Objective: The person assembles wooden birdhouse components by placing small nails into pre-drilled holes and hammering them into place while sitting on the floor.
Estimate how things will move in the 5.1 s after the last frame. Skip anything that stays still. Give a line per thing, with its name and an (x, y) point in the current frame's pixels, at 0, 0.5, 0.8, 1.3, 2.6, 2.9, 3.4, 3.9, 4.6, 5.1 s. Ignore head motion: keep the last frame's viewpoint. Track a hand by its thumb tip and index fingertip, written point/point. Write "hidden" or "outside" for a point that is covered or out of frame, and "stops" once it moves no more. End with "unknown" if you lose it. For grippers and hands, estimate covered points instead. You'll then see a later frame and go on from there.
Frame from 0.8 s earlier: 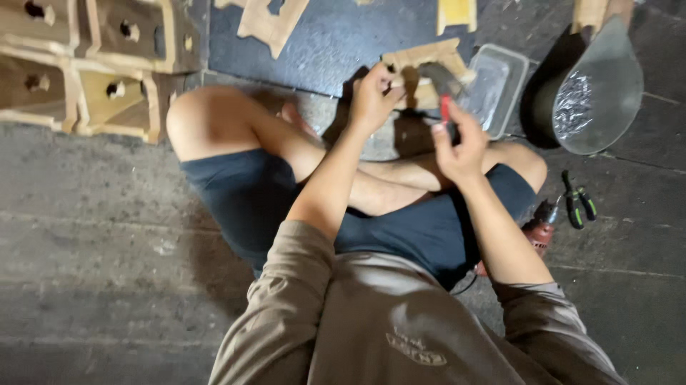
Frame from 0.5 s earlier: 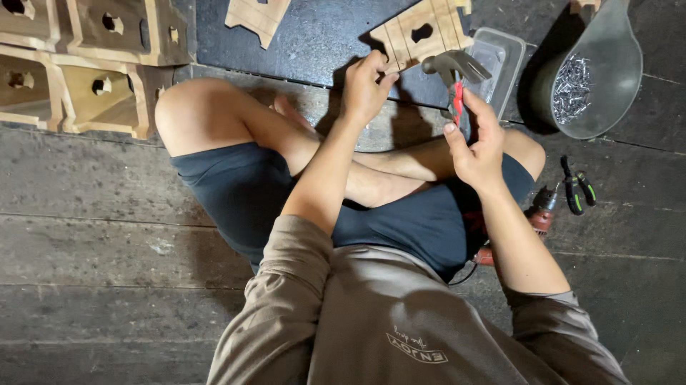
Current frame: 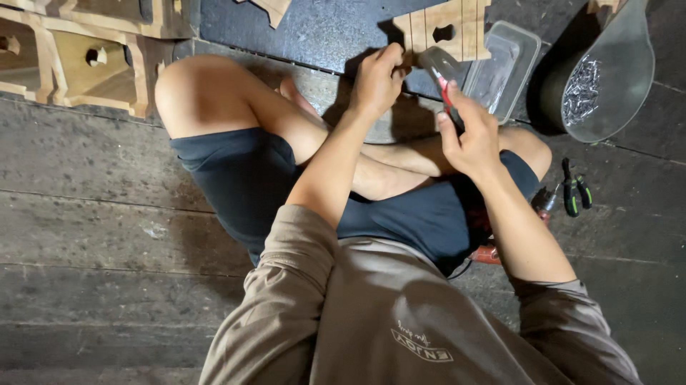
claw hammer with red and black handle: (444, 86) (466, 82) (458, 91) (505, 104) (548, 147) (499, 112) (460, 95) (476, 113) (483, 130) (472, 164)
grooved wooden panel assembly with keyhole cutout: (444, 33) (438, 34) (441, 35) (437, 35) (443, 34) (436, 43) (439, 32) (443, 36) (471, 13) (543, 68)
left hand: (394, 72)/(395, 66) (395, 67)/(400, 66) (404, 72)/(398, 65) (405, 71)/(393, 69) (404, 76)/(396, 69) (402, 75)/(398, 68) (395, 75)/(395, 72) (399, 73)/(397, 67) (420, 68)/(409, 67) (464, 122)/(445, 134)
right hand: (444, 114)/(449, 87) (462, 117)/(474, 89) (450, 119)/(456, 102) (471, 131)/(499, 106) (452, 122)/(465, 101) (465, 135)/(485, 108) (443, 118)/(450, 97) (444, 128)/(455, 113) (457, 147)/(470, 126) (500, 142)/(575, 93)

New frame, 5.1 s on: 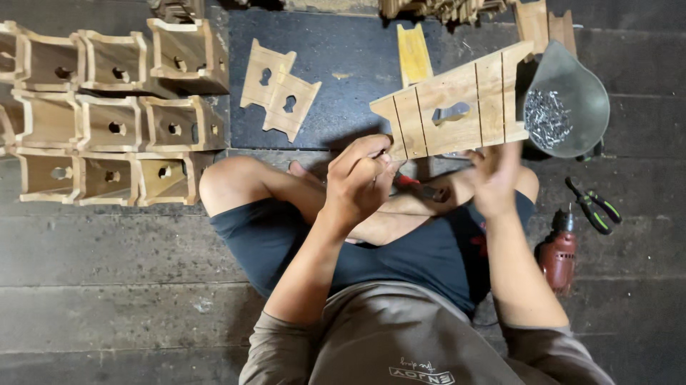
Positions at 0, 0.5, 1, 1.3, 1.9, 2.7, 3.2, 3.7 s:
claw hammer with red and black handle: (411, 182) (411, 182) (411, 182) (404, 180) (421, 137) (415, 154) (414, 167) (397, 180)
grooved wooden panel assembly with keyhole cutout: (451, 111) (445, 129) (428, 118) (384, 111) (379, 108) (382, 112) (384, 110) (410, 81)
left hand: (395, 155)/(386, 166) (407, 164)/(376, 147) (387, 123)/(377, 99) (362, 120)/(353, 111) (365, 125)/(354, 116) (367, 131)/(351, 118) (368, 133)/(355, 120) (385, 122)/(356, 101)
right hand: (458, 170)/(500, 122) (481, 155)/(486, 148) (465, 134)/(468, 122) (408, 184)/(423, 166) (420, 160)/(413, 163) (412, 176)/(415, 167) (415, 183)/(414, 164) (399, 195)/(405, 183)

